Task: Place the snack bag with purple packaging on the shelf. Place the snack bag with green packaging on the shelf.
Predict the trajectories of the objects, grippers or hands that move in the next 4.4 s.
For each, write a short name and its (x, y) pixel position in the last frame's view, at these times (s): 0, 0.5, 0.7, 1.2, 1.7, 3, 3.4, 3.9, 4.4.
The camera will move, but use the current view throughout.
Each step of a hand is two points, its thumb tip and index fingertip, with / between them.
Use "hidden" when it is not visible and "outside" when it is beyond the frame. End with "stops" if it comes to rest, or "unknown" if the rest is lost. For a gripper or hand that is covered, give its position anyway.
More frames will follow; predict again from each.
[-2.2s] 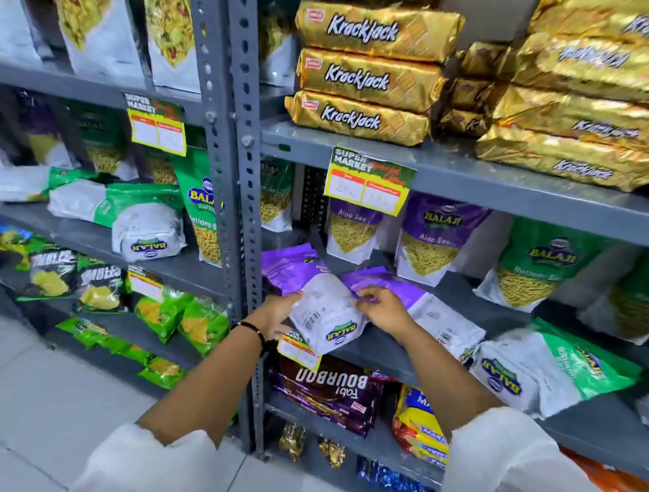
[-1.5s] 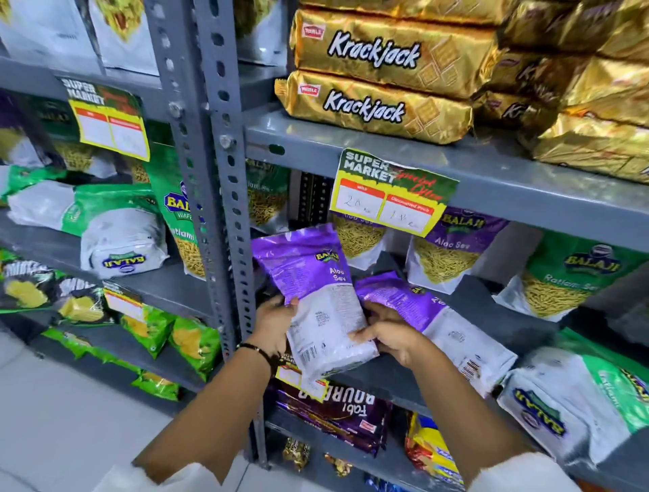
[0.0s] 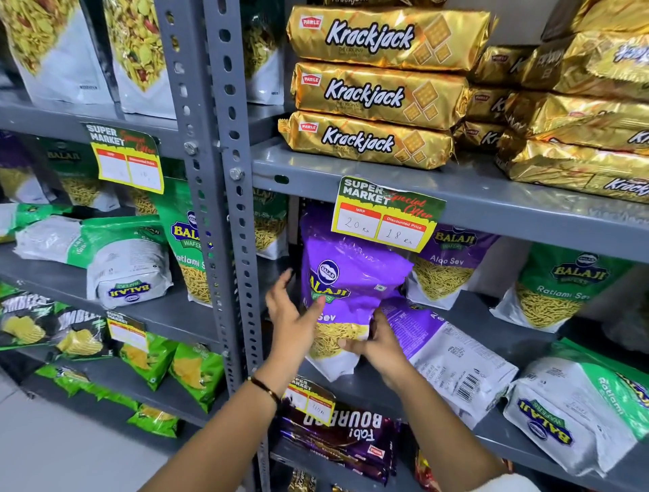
purple Balaji Aloo Sev bag: (343, 299) (331, 283) (329, 282) (332, 289) stops
purple Balaji Aloo Sev bag: (446, 355) (446, 355) (446, 355) (435, 352) (451, 324) (470, 318) (453, 310) (445, 308) (445, 308)
left hand: (320, 301)/(295, 271) (327, 291)/(295, 258) (334, 300)/(287, 280) (413, 329)/(401, 337) (435, 323)/(428, 304) (438, 295)/(418, 275) (435, 294)/(434, 286) (590, 349)/(586, 341) (585, 364)/(564, 370)
right hand: (337, 348)/(350, 316) (346, 328)/(349, 303) (376, 326)/(378, 301) (464, 348)/(470, 337) (476, 375)/(473, 341) (472, 369)/(475, 336) (478, 349)/(473, 336) (621, 401)/(628, 395) (613, 431)/(611, 430)

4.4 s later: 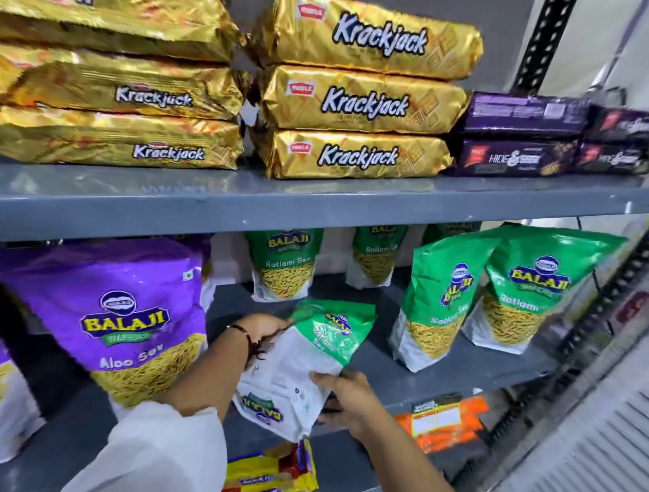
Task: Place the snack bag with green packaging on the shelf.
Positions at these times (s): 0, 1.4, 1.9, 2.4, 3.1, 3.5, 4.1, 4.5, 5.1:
green Balaji Ratlami Sev bag: (301, 365) (297, 322) (307, 316) (297, 311) (287, 312) stops
left hand: (303, 322)/(292, 334) (287, 335)/(262, 342) (274, 301)/(268, 290) (271, 311)/(267, 307) (515, 330)/(500, 309) (511, 328)/(485, 283) (510, 341)/(492, 293) (513, 343)/(497, 293) (506, 344)/(491, 295)
right hand: (309, 380)/(313, 378) (281, 396)/(315, 342) (323, 365)/(322, 319) (336, 334)/(325, 309) (560, 335)/(566, 311) (562, 337)/(556, 303) (554, 326)/(541, 291) (560, 327)/(547, 291) (563, 326)/(550, 292)

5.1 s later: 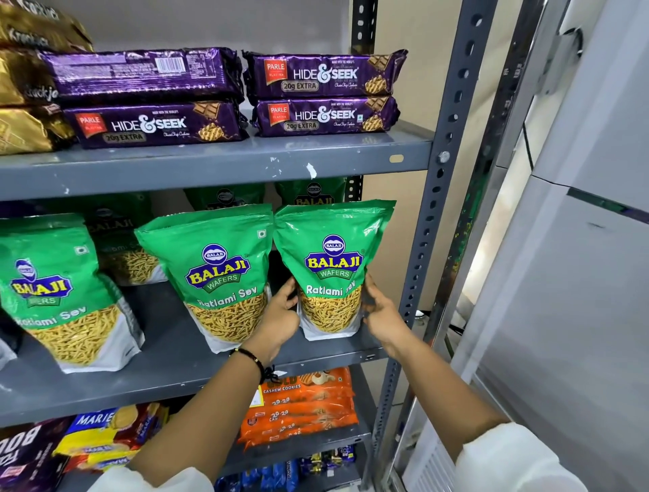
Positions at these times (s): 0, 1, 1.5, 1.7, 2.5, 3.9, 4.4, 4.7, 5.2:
green Balaji Ratlami Sev bag: (216, 277) (216, 277) (211, 283) (213, 286) (218, 285) (220, 285) (218, 286) (218, 286) (227, 284)
left hand: (290, 325)/(296, 275) (182, 325)/(182, 296) (179, 342)/(177, 294) (170, 351)/(175, 300) (180, 347)/(181, 301) (180, 349)/(185, 299) (183, 349)/(183, 300) (183, 351)/(184, 299) (92, 361)/(102, 338)
right hand: (361, 306)/(361, 270) (284, 324)/(280, 287) (275, 344)/(260, 301) (272, 346)/(261, 304) (275, 341)/(267, 295) (271, 342)/(264, 298) (272, 341)/(262, 300) (273, 341)/(264, 299) (195, 359)/(177, 348)

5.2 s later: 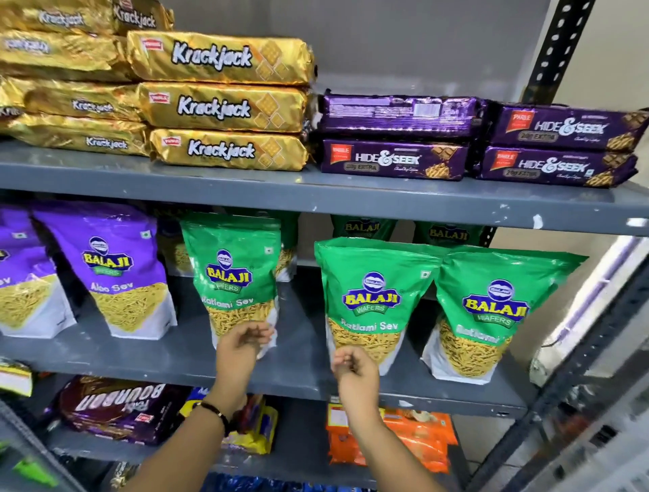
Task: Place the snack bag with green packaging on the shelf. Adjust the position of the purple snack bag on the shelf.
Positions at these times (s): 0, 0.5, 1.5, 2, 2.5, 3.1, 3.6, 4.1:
green Balaji Ratlami Sev bag: (233, 282) (231, 281) (242, 289) stops
left hand: (248, 346)/(262, 329) (197, 338)/(205, 295) (199, 364)/(215, 312) (198, 363)/(215, 313) (181, 344)/(193, 312) (76, 314)/(75, 287) (73, 333)/(95, 284) (70, 347)/(90, 295)
right hand: (334, 369)/(327, 356) (271, 348)/(271, 307) (283, 360)/(286, 313) (283, 362)/(286, 314) (263, 356)/(254, 329) (159, 335)/(177, 294) (150, 341)/(162, 295) (141, 357)/(153, 304)

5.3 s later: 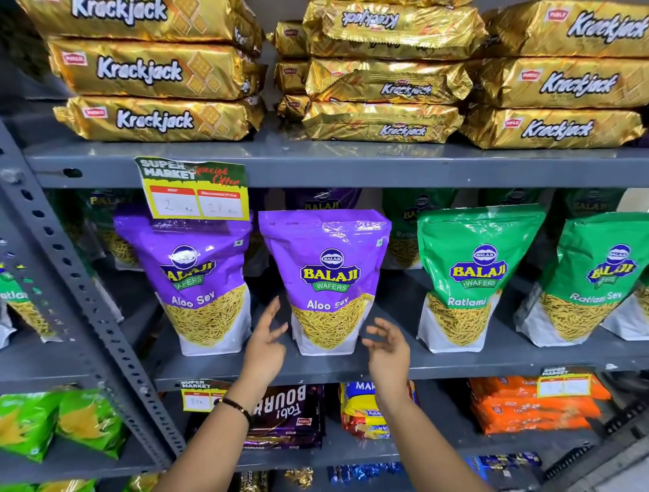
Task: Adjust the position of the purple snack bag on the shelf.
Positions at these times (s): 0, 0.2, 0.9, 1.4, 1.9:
purple Balaji Aloo Sev bag: (195, 281) (195, 281) (204, 280) (208, 284) (208, 284)
left hand: (276, 351)/(281, 301) (219, 342)/(235, 312) (170, 360)/(167, 309) (171, 373)/(168, 316) (170, 371)/(167, 316)
right hand: (373, 344)/(368, 321) (323, 356)/(304, 330) (263, 352)/(251, 310) (258, 358)/(252, 313) (260, 362)/(249, 310)

